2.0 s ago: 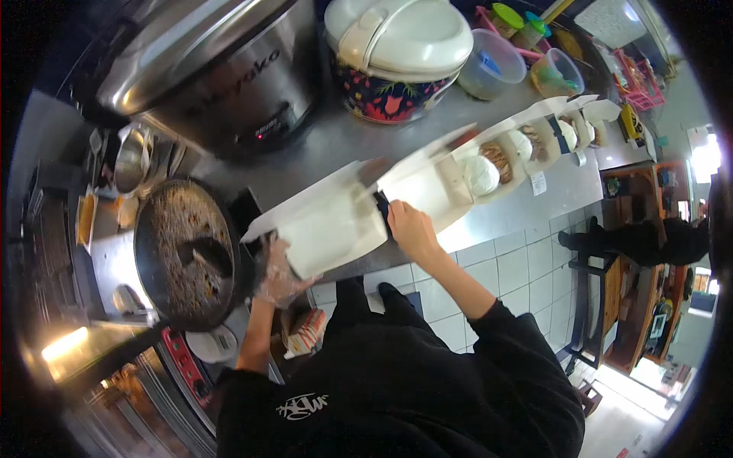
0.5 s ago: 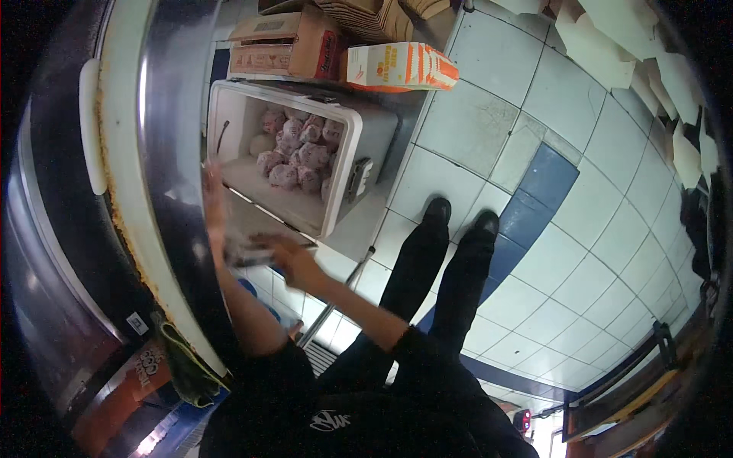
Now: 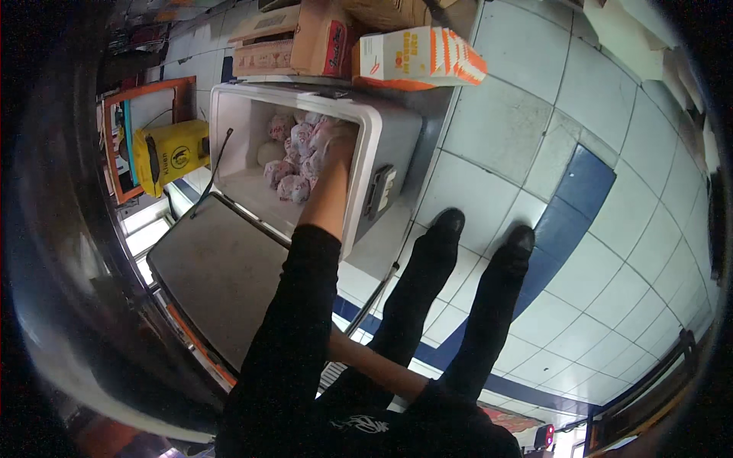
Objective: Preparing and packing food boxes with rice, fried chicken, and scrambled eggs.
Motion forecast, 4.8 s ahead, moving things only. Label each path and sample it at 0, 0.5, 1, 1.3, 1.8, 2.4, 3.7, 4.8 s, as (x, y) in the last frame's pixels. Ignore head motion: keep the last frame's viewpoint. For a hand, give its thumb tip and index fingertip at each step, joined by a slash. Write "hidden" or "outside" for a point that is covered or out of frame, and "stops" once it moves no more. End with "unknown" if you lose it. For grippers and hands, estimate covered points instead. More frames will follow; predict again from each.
rice ball in red-printed wrapper: (334, 140) (314, 171) (349, 217) (315, 340) (436, 336) hidden hidden hidden
plain white rice ball: (270, 153) (270, 153) (270, 153) (258, 160) (229, 142) hidden hidden hidden
left hand: (357, 112)/(344, 101) (335, 152)/(321, 142) (293, 179)/(308, 162) (275, 146)/(266, 142) (235, 139)/(234, 130) unknown
right hand: (302, 345)/(291, 315) (367, 207)/(382, 177) (328, 244)/(350, 203) (310, 350)/(301, 324) (268, 366)/(263, 350) unknown

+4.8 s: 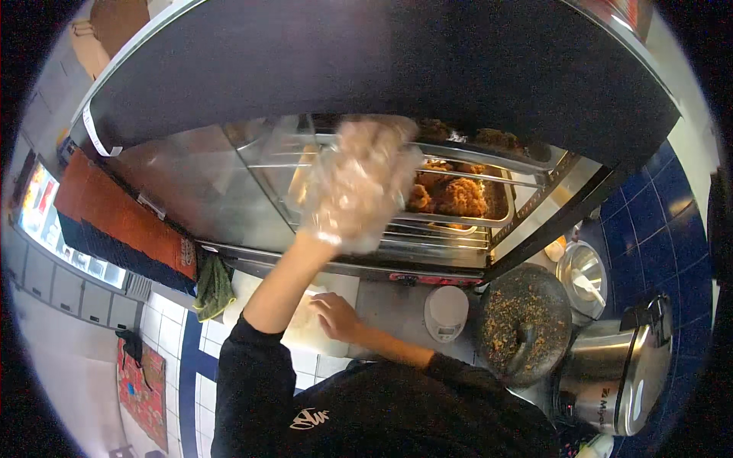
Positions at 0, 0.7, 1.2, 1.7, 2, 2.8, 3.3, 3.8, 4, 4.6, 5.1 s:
large white-handled knife: (307, 291) (294, 281) (300, 291) (306, 321) (319, 312) (316, 343) (307, 295) (286, 312) (292, 321) (286, 323) (278, 318)
left hand: (405, 164)/(398, 144) (354, 122)/(342, 90) (349, 117)/(339, 95) (425, 114)/(415, 75) (446, 107)/(430, 74) (410, 174)/(434, 145) (278, 315)/(263, 307) (250, 294)/(248, 290) (265, 282)/(263, 273) (275, 284)/(266, 271) (265, 282)/(256, 264)
right hand: (321, 313)/(313, 299) (300, 286)/(296, 278) (319, 307)/(325, 297) (333, 334)/(336, 327) (338, 325)/(342, 317) (337, 349)/(338, 336) (341, 319)/(347, 310) (314, 343)/(324, 336) (314, 345)/(322, 335) (307, 343)/(318, 335) (297, 337)/(308, 328)

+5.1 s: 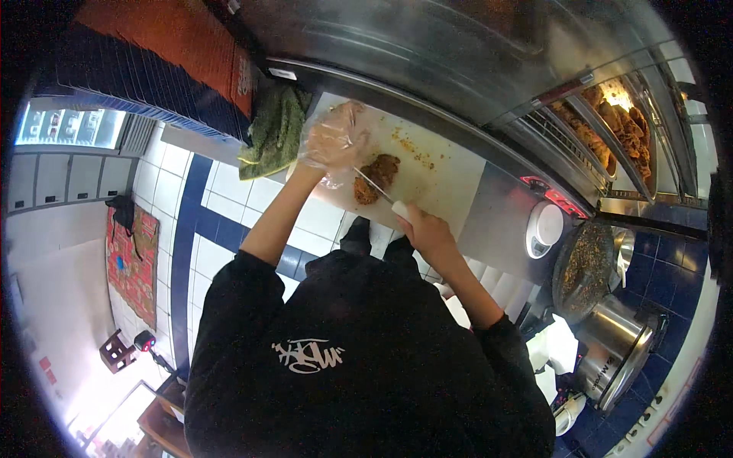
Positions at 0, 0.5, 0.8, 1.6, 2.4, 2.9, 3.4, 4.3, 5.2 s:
large white-handled knife: (373, 185) (363, 188) (390, 176) (400, 160) (434, 202) (522, 281) (549, 391) (619, 306) (616, 313)
fried chicken piece: (376, 179) (376, 179) (376, 179) (376, 179) (388, 170) (385, 165) (462, 256) (535, 361) (535, 361)
left hand: (367, 133)/(352, 106) (357, 142)/(342, 122) (384, 125)/(376, 117) (393, 125)/(391, 118) (376, 196)/(401, 166) (411, 181)/(402, 155) (526, 374)/(539, 362) unknown
right hand: (396, 216)/(408, 205) (389, 218)/(401, 208) (415, 209)/(427, 198) (422, 193)/(434, 182) (444, 264)/(456, 255) (484, 320)/(491, 317) (506, 397)/(508, 385) (575, 318)/(572, 309) (576, 323)/(570, 316)

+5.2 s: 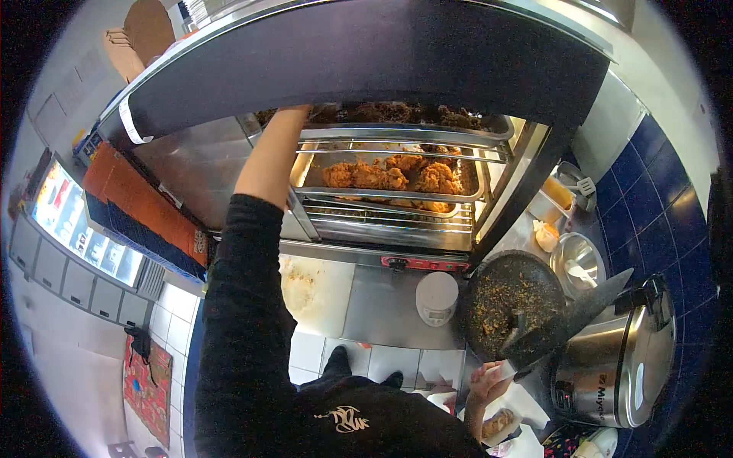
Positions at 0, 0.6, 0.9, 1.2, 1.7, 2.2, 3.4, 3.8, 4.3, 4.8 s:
large white-handled knife: (561, 327) (549, 316) (366, 286) (298, 289) (295, 294) (295, 294) (289, 305) (293, 289) (295, 286) (302, 279)
fried chicken piece: hidden (348, 137) (297, 269) (281, 288) stops
left hand: (320, 70)/(322, 54) (323, 130)/(344, 114) (302, 269)/(293, 250) (280, 288)/(274, 275) (285, 267)/(281, 256) (277, 267)/(271, 257) (271, 282)/(261, 272) (273, 261)/(271, 260) (282, 261)/(282, 257) (289, 264)/(290, 261)
right hand: (499, 364)/(498, 362) (488, 359)/(487, 353) (394, 344)/(402, 335) (328, 321)/(336, 314) (320, 307)/(332, 300) (312, 302)/(324, 294) (308, 314)/(321, 306) (309, 302)/(322, 293) (310, 297)/(322, 287) (317, 294)/(330, 286)

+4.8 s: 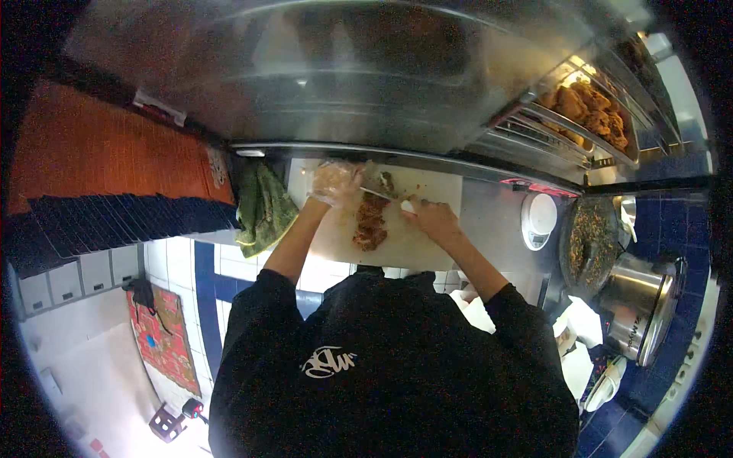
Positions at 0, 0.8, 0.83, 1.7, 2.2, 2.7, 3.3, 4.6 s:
sliding glass door of the food warmer: (326, 86) (326, 86) (326, 86) (448, 34) (569, 99) (596, 118) (624, 158) (624, 158)
large white-handled knife: (378, 192) (353, 177) (348, 175) (369, 181) (384, 185) stops
fried chicken piece: (371, 218) (375, 220) (372, 221) (357, 200) (353, 204) (346, 200) (378, 189) (564, 397)
left hand: (365, 175)/(360, 169) (376, 244)/(391, 203) (376, 245)/(391, 203) (367, 189)/(358, 184) (355, 178)/(349, 178) (340, 171)/(337, 171) (365, 165)/(362, 161) (548, 388)/(559, 379)
right hand: (407, 213)/(418, 200) (405, 197)/(411, 183) (402, 194)/(406, 180) (543, 152)/(544, 139) (605, 188)/(607, 173) (612, 193)/(617, 183) (629, 377)/(623, 374) outside

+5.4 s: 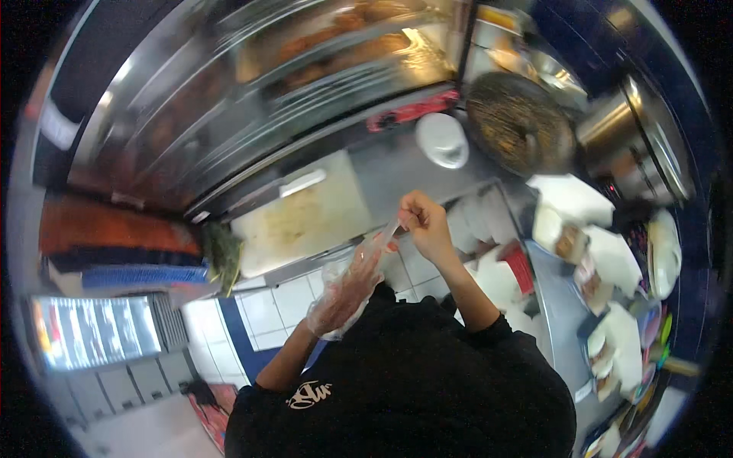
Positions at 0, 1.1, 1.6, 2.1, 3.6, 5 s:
white and blue paper food box: (564, 220) (564, 220) (564, 220) (564, 220) (595, 250) (639, 367)
plain white rice ball: (547, 227) (547, 227) (547, 227) (547, 227) (563, 238) hidden
large white-handled knife: (281, 191) (273, 200) (273, 210) (285, 210) (285, 210) hidden
printed paper order receipt: (57, 124) (57, 124) (57, 124) (175, 103) (546, 291) hidden
left hand: (333, 270)/(364, 250) (286, 241)/(289, 224) (152, 196)/(149, 178) (189, 120)/(146, 132) (545, 282)/(548, 275) (599, 406)/(605, 403)
right hand: (401, 214)/(403, 215) (326, 187)/(319, 176) (346, 214)/(338, 205) (413, 352)/(407, 354) (572, 258)/(578, 257) (571, 423)/(573, 423)

